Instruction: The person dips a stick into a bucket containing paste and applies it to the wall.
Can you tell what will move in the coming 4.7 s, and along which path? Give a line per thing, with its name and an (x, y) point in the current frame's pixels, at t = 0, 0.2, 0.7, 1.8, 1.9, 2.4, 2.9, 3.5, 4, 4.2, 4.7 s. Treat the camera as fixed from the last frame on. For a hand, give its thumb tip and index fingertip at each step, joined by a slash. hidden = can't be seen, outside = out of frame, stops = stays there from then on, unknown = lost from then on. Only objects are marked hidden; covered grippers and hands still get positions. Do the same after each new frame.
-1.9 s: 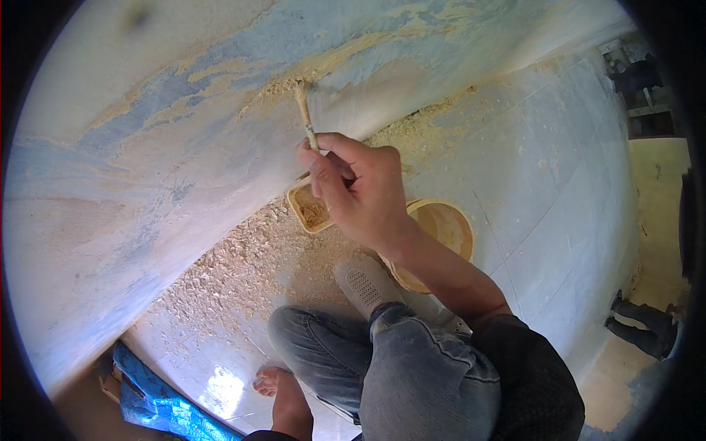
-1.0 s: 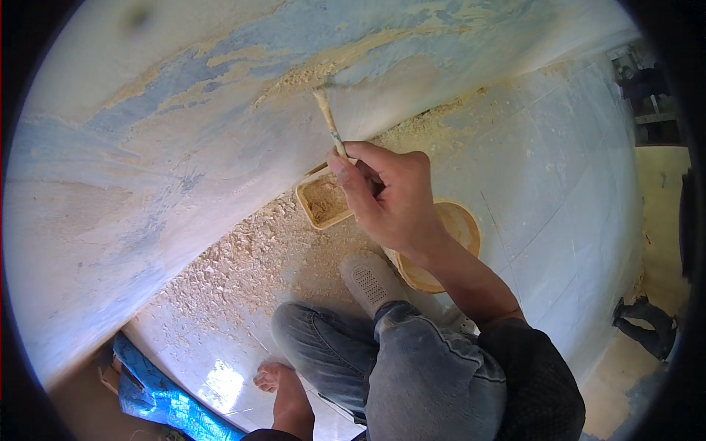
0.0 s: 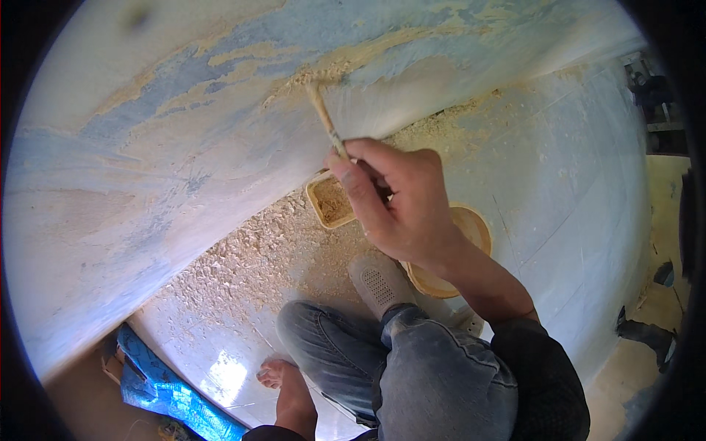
thin paste-covered brush stick: (335, 137) (347, 149) (415, 102) (377, 112) (398, 109) (398, 109) (416, 106) (402, 117) (417, 103) (442, 88) (423, 98)
right hand: (344, 168)/(340, 161) (357, 171)/(362, 164) (429, 122)/(431, 98) (400, 127)/(401, 114) (414, 126)/(414, 116) (416, 129)/(419, 119) (428, 125)/(425, 117) (420, 130)/(414, 116) (437, 121)/(430, 104) (452, 111)/(447, 94) (437, 111)/(435, 98)

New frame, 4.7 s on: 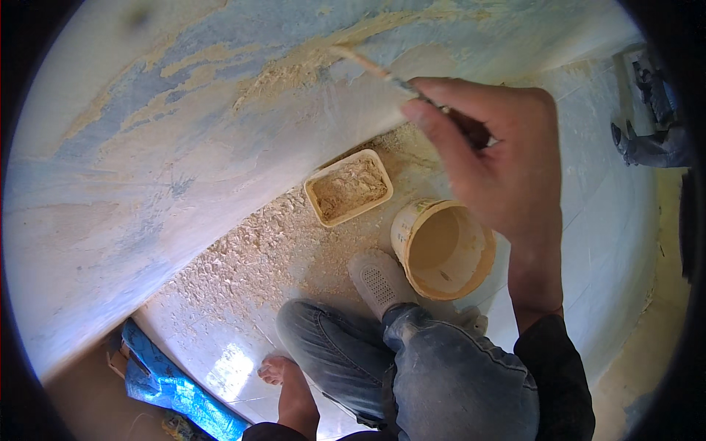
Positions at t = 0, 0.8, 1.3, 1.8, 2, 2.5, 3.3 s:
thin paste-covered brush stick: (407, 87) (436, 81) (470, 42) (496, 63) (443, 77) (519, 60) (520, 108)
right hand: (423, 102)/(421, 87) (450, 97)/(445, 74) (482, 67)/(475, 49) (498, 83)/(489, 67) (463, 93)/(453, 73) (516, 75)/(511, 63) (523, 121)/(523, 113)

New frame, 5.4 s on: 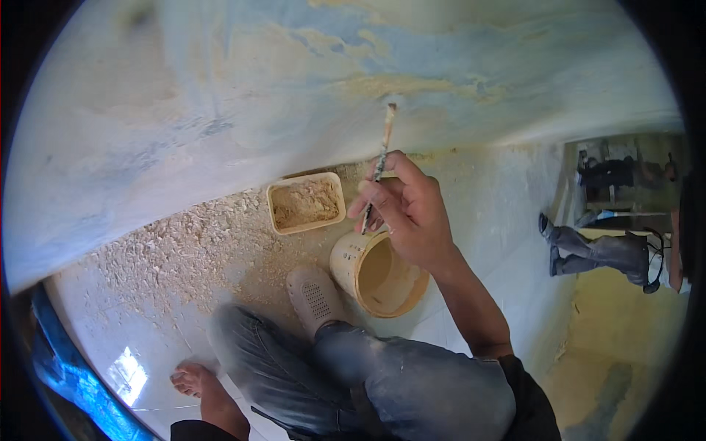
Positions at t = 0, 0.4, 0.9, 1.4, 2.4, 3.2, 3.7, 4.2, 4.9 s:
thin paste-covered brush stick: (381, 165) (322, 158) (328, 152) (310, 157) (302, 160) (321, 156) (312, 161) (322, 153) (341, 153)
right hand: (375, 181)/(376, 181) (311, 181)/(310, 181) (310, 176)/(304, 179) (302, 183)/(296, 188) (298, 185)/(289, 192) (303, 183)/(304, 187) (300, 191)/(304, 196) (306, 184)/(306, 185) (304, 182)/(317, 178)

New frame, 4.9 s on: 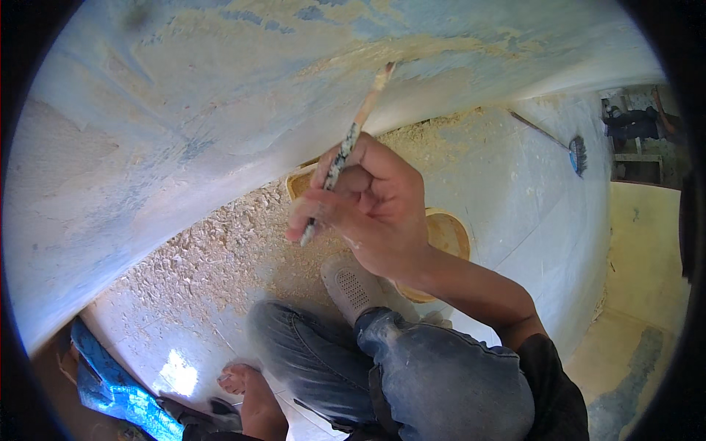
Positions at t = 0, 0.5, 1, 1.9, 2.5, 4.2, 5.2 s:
thin paste-covered brush stick: (345, 149) (315, 114) (299, 111) (315, 141) (311, 117) (334, 151) (449, 239)
right hand: (306, 195)/(322, 186) (276, 154)/(283, 139) (258, 143)/(257, 141) (267, 184)/(278, 176) (260, 155)/(272, 166) (283, 196)/(292, 210) (462, 241)/(461, 241)

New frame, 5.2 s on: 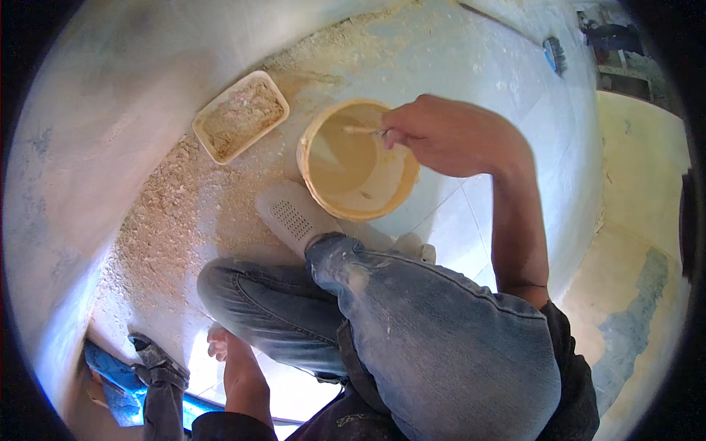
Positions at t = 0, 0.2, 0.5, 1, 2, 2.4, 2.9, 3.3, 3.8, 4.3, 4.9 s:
thin paste-covered brush stick: (379, 132) (355, 147) (329, 140) (342, 141) outside outside outside outside outside outside (157, 15)
left hand: (210, 333)/(215, 345) (211, 328)/(203, 338) (204, 325)/(198, 333) (204, 325)/(198, 334) (219, 337)/(215, 347) stops
right hand: (396, 131)/(398, 132) (373, 158)/(378, 175) (346, 153)/(351, 168) (362, 151)/(355, 157) outside outside outside outside outside outside outside/(179, 28)

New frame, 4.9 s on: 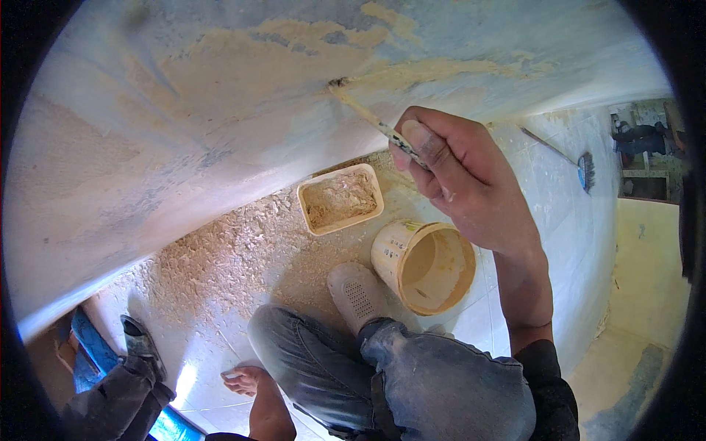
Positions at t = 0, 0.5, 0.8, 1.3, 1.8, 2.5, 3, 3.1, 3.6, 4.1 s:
thin paste-covered brush stick: (395, 137) (408, 139) (405, 127) (431, 131) (422, 114) (431, 141) (366, 152) (356, 160) (367, 152) (391, 148)
right hand: (412, 131)/(408, 163) (420, 144)/(408, 156) (423, 133)/(417, 145) (451, 159)/(449, 152) (447, 136)/(434, 123) (442, 159)/(442, 163) (378, 156)/(359, 185) (378, 169)/(360, 195) (385, 154)/(351, 184) (408, 148)/(374, 179)

